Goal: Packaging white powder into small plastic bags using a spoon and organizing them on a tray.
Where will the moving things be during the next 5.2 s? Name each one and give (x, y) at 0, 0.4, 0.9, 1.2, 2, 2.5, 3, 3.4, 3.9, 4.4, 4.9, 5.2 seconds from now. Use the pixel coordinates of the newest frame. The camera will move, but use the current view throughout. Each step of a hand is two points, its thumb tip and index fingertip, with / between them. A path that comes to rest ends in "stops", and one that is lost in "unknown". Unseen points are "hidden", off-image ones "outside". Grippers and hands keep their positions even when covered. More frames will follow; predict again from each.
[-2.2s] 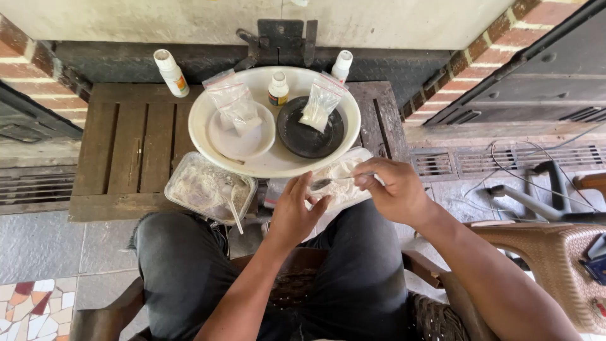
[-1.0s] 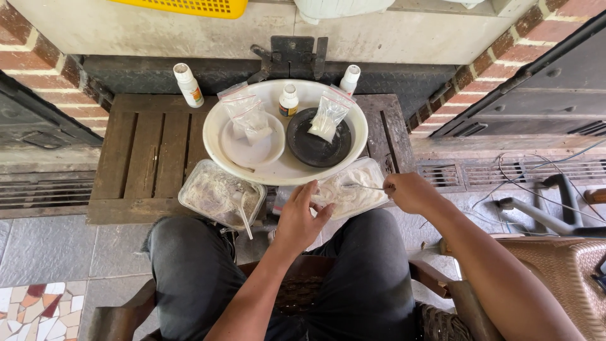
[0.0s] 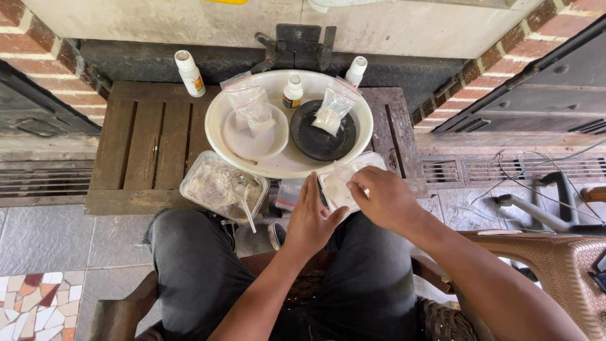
small clear zip bag: (338, 188) (363, 171) (347, 187) (336, 189) (330, 193) (332, 196) (331, 199) (367, 178) (376, 168) (358, 175) (337, 198) (332, 201)
left hand: (344, 209)/(311, 174) (326, 206)/(320, 220) (316, 202)/(327, 201) (311, 189)/(323, 185) (328, 198)/(323, 190) (322, 194)/(320, 196) (324, 195)/(320, 196) (318, 190)/(326, 206) (326, 195)/(320, 205) (329, 198)/(331, 199) (360, 221)/(329, 171) (351, 208)/(325, 177)
right hand: (352, 184)/(353, 183) (375, 167)/(377, 166) (357, 181)/(358, 183) (353, 186)/(353, 185) (344, 184)/(349, 185) (341, 192)/(344, 192) (340, 194)/(344, 194) (377, 173)/(380, 174) (387, 164)/(395, 164) (356, 177)/(360, 177) (340, 194)/(343, 194) (336, 200)/(337, 193)

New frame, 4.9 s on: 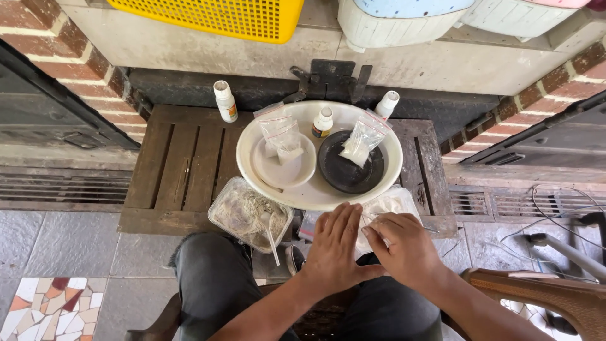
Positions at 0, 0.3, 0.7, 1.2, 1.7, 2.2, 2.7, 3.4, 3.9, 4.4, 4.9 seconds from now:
metal spoon: (425, 227) (425, 227) (425, 227) (425, 227) (425, 227) (425, 227) (398, 219) (398, 209) (397, 205) (386, 212) (399, 200)
small clear zip bag: (365, 237) (359, 238) (354, 239) (354, 234) (353, 229) (348, 231) (341, 222) stops
left hand: (389, 264)/(359, 209) (379, 248)/(354, 213) (374, 245)/(356, 220) (363, 246)/(352, 217) (357, 242)/(352, 233) (357, 244)/(352, 216) (355, 236)/(339, 202) stops
right hand: (367, 232)/(371, 231) (363, 237)/(363, 229) (358, 239)/(362, 229) (354, 245)/(359, 226) (354, 244)/(361, 230) (353, 240)/(357, 241) (410, 228)/(420, 203) (398, 213)/(398, 209) (404, 203)/(401, 202) (392, 213)/(386, 211) (407, 204)/(401, 202)

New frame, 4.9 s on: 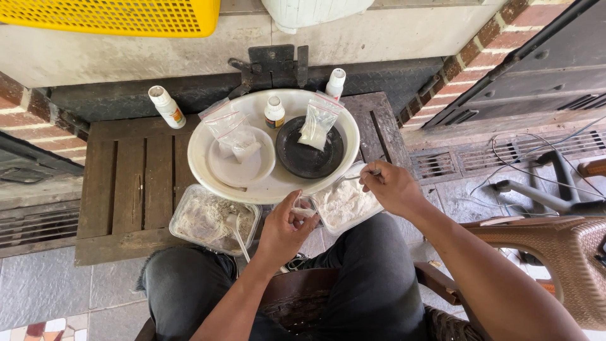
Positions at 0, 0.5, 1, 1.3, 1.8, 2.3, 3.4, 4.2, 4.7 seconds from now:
metal spoon: (355, 177) (365, 170) (363, 177) (362, 178) (368, 171) (366, 173) (376, 170) (335, 211) (362, 182)
small clear zip bag: (304, 209) (305, 211) (306, 211) (306, 211) (307, 210) (307, 212) (311, 220) (315, 223) (307, 217)
left hand: (320, 218)/(303, 191) (321, 219)/(304, 193) (320, 221)/(305, 195) (319, 221)/(305, 194) (320, 222)/(306, 194) (319, 222)/(306, 194) (323, 227)/(310, 199) (325, 229)/(312, 201) (318, 226)/(305, 200)
right hand: (367, 179)/(362, 178) (372, 170)/(370, 169) (368, 171)/(369, 172) (368, 171)/(367, 171) (373, 164)/(373, 165) (373, 166)/(371, 167) (384, 158)/(381, 168) (341, 205)/(339, 205) (369, 174)/(368, 179)

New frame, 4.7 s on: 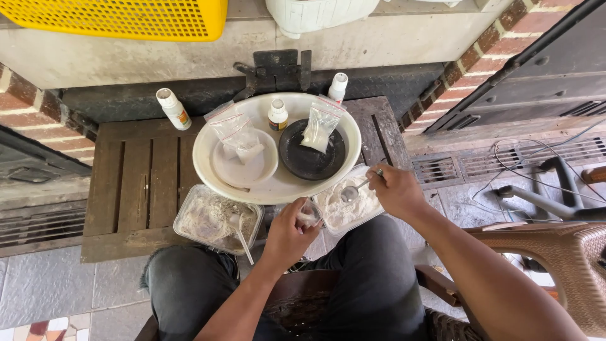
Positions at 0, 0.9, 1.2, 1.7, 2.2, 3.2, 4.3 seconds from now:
metal spoon: (364, 184) (367, 177) (371, 176) (373, 180) (348, 196) (361, 179) (365, 178)
right hand: (370, 176)/(369, 181) (374, 170)/(374, 170) (377, 168)/(376, 170) (398, 162)/(389, 169) (361, 188)/(358, 190) (368, 174)/(366, 171) (373, 171)/(371, 172)

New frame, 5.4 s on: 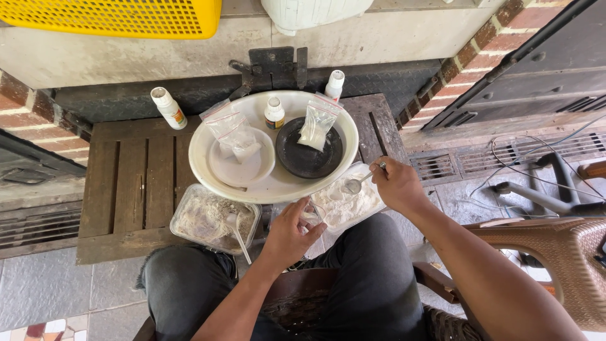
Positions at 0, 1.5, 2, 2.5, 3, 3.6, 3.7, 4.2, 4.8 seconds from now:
metal spoon: (365, 177) (361, 186) (342, 192) (366, 175) (372, 172) (372, 172) (372, 173) (370, 174) (381, 176)
right hand: (372, 170)/(371, 171) (375, 175)/(371, 178) (348, 187)/(349, 183) (372, 170)/(371, 167) (379, 170)/(379, 166) (378, 165)/(376, 164) (378, 166)/(377, 165) (378, 166)/(376, 166) (403, 159)/(394, 167)

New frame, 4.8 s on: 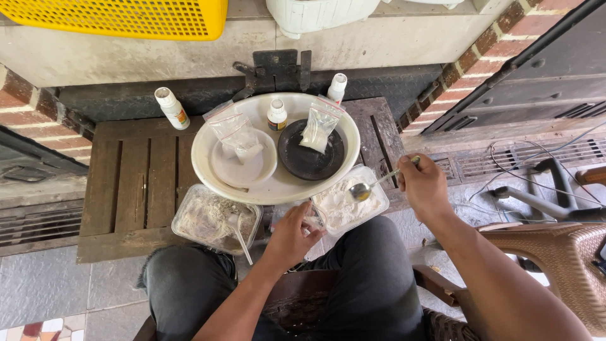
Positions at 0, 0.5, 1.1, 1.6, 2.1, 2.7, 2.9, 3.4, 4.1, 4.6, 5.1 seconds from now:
metal spoon: (383, 179) (337, 208) (360, 183) (359, 194) (370, 180) (373, 175) (375, 174) (372, 177) (383, 175) (348, 196) (361, 186)
small clear zip bag: (312, 223) (316, 221) (307, 215) (307, 215) (308, 216) (308, 216) (307, 216) (308, 217) (311, 219) (314, 225) (303, 211)
left hand: (319, 234)/(308, 204) (322, 233)/(312, 203) (313, 226)/(302, 201) (315, 226)/(302, 200) (315, 226)/(303, 200) (315, 227)/(303, 201) (316, 228)/(303, 201) (319, 228)/(305, 201) (324, 230)/(307, 202) (327, 230)/(311, 203) (314, 218)/(298, 197)
right hand: (404, 162)/(395, 170) (349, 202)/(342, 202) (369, 176)/(366, 176) (359, 187)/(355, 185) (377, 177)/(376, 174) (379, 172)/(378, 167) (383, 170)/(383, 168) (383, 172)/(382, 169) (400, 162)/(395, 170) (368, 182)/(359, 189) (372, 180)/(369, 180)

